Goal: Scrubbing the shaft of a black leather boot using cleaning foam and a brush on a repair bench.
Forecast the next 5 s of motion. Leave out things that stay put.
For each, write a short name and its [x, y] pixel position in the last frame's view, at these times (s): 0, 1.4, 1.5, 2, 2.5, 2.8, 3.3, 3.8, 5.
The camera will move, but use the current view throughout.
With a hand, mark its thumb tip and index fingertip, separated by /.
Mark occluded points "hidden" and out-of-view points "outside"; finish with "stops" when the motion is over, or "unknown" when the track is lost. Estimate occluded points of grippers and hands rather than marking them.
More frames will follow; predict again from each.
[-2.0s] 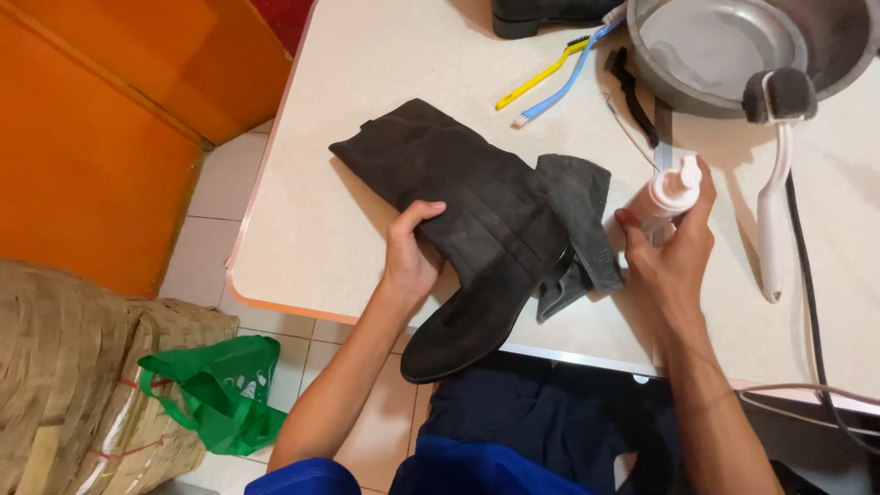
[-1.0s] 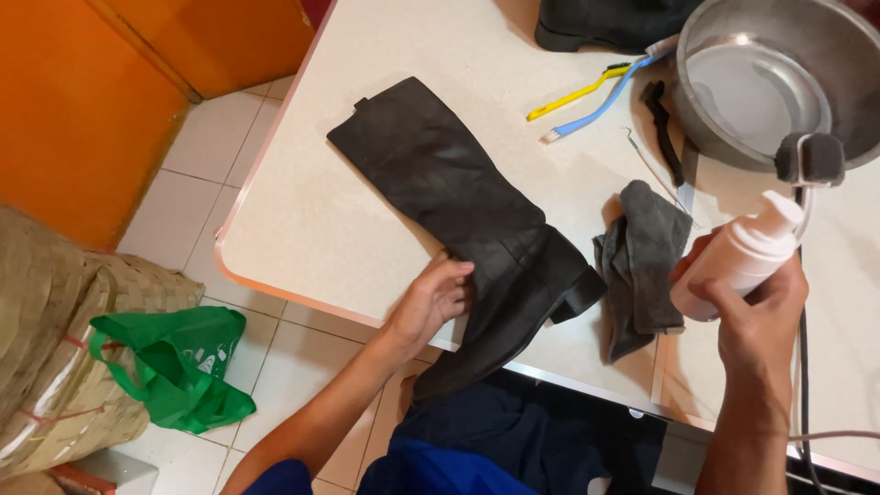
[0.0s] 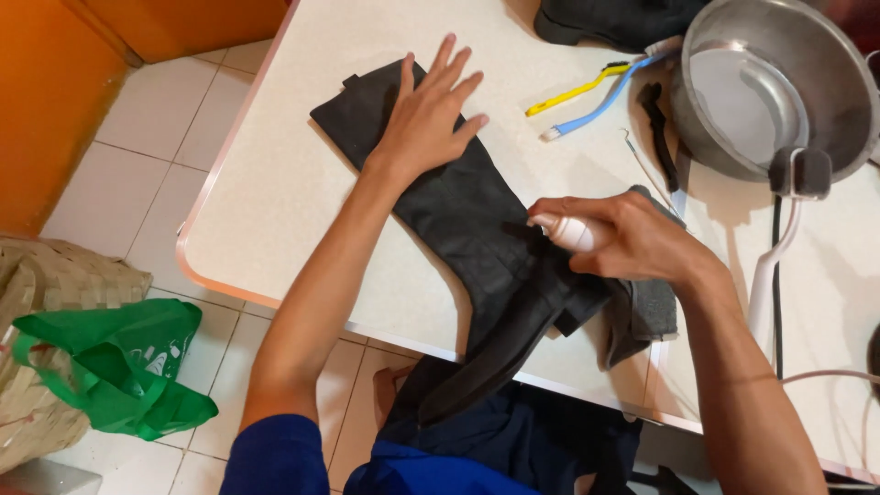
white foam pump bottle: [575, 231] [561, 212] [559, 210] [574, 217] [759, 249] [751, 239] stops
long white-handled scrub brush: [785, 242] [785, 242] [785, 242] [785, 242] [785, 242] [785, 242] outside [573, 216] [623, 178]
left hand: [486, 117]/[481, 76] [469, 102]/[466, 93] [470, 104]/[467, 93] [469, 107]/[469, 95] [486, 140]/[490, 125] [481, 136]/[485, 124] [489, 166]/[490, 153] [496, 175]/[488, 166] [503, 181]/[501, 184]
right hand: [589, 263]/[532, 219] [571, 242]/[524, 192] [562, 239]/[519, 197] [581, 246]/[535, 207] [704, 249]/[792, 204] [829, 259]/outside [861, 272]/[879, 265] [593, 234]/[577, 209] [618, 187]/[599, 178]

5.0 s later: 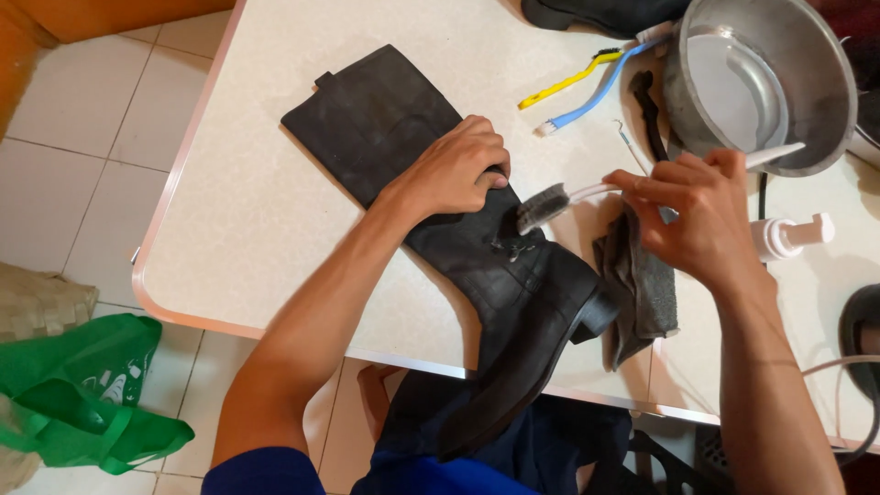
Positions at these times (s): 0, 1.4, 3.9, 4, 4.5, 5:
long white-handled scrub brush: [635, 183] [641, 172] [823, 111] [704, 172] [642, 166] [633, 167]
right hand: [627, 190]/[609, 181] [619, 183]/[601, 182] [834, 133]/[840, 110] [698, 186]/[686, 174] [641, 167]/[610, 169] [625, 173]/[606, 173]

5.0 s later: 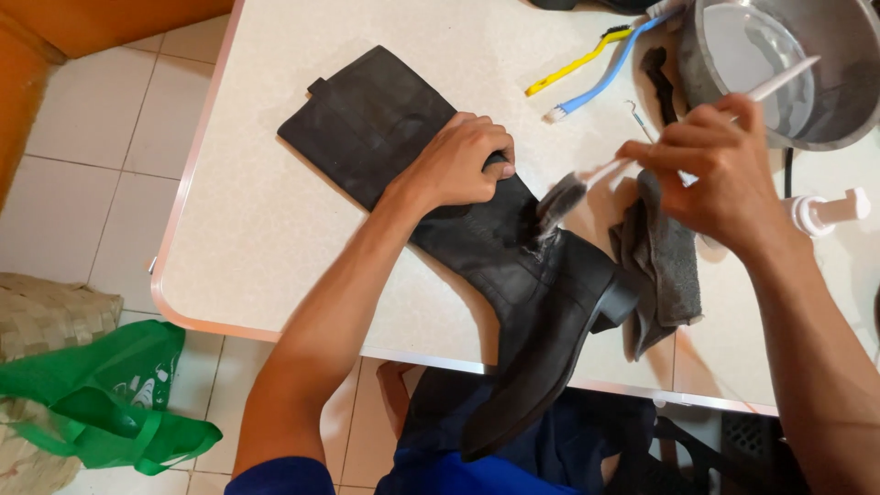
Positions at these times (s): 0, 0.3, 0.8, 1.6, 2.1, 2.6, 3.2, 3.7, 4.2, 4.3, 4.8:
long white-handled scrub brush: [653, 148] [653, 138] [627, 144] [616, 167] [633, 176] [606, 171] [598, 181] [625, 177] [633, 177] [640, 169] [615, 157]
right hand: [644, 155]/[623, 156] [654, 132]/[617, 144] [623, 143]/[586, 149] [591, 182]/[581, 172] [637, 186]/[601, 183] [598, 175]/[565, 181] [594, 173]/[561, 182] [605, 187]/[586, 186] [632, 188]/[596, 192] [625, 179]/[600, 178] [602, 163]/[578, 166]

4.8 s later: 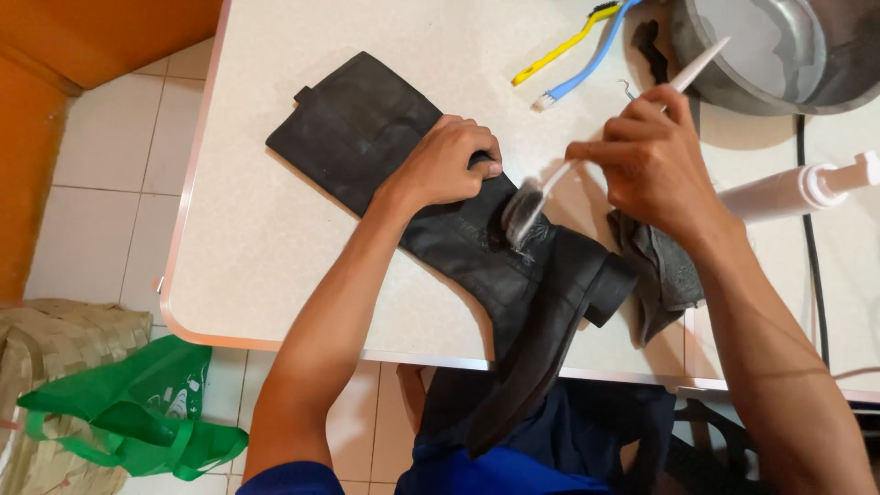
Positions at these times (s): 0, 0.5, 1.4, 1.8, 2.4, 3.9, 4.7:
long white-handled scrub brush: [605, 140] [570, 161] [582, 162] [615, 171] [576, 164] [581, 175] [618, 160]
right hand: [593, 147]/[568, 153] [554, 160]/[535, 176] [580, 167]/[546, 175] [601, 183]/[580, 180] [582, 164]/[537, 177] [583, 170]/[541, 180] [604, 165]/[581, 173]

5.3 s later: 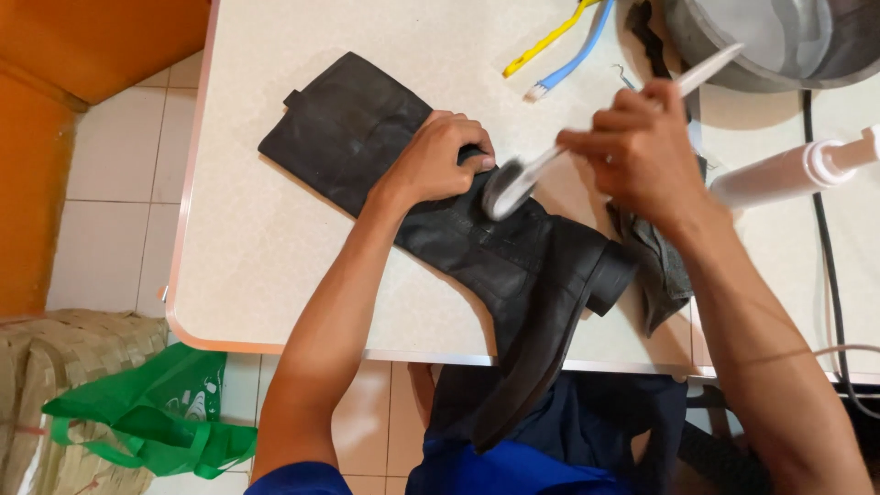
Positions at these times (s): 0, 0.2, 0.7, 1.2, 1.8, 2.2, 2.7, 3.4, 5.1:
long white-handled scrub brush: [598, 129] [590, 151] [605, 147] [642, 123] [618, 135] [639, 118] [604, 128] [588, 154] hidden
right hand: [580, 137]/[559, 141] [573, 159]/[549, 164] [576, 156]/[564, 166] [635, 133]/[601, 137] [596, 142]/[569, 153] [630, 122]/[596, 132] [583, 131]/[562, 139] [572, 161]/[548, 167] unknown

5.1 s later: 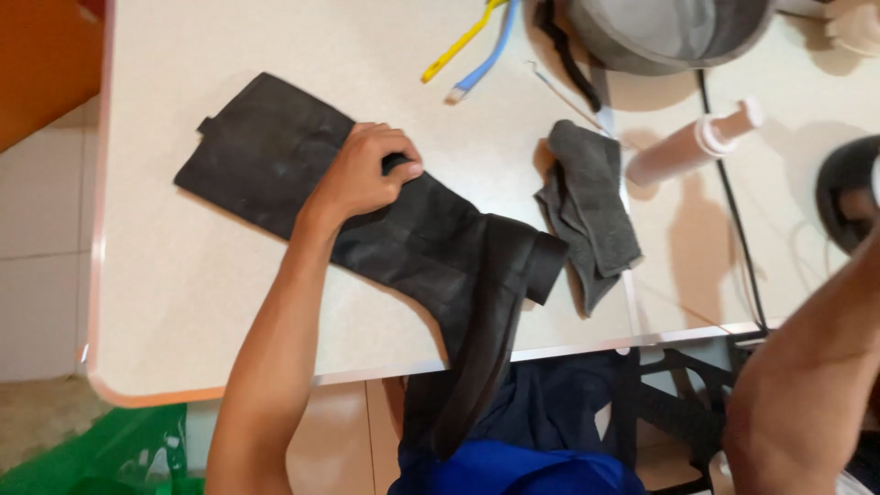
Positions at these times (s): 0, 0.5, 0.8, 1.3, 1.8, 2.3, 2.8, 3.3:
long white-handled scrub brush: hidden [733, 86] [706, 107] stops
dark grey cloth: [588, 213] [588, 213] [588, 213] [586, 201] [489, 216] [501, 178] [475, 209] [485, 221]

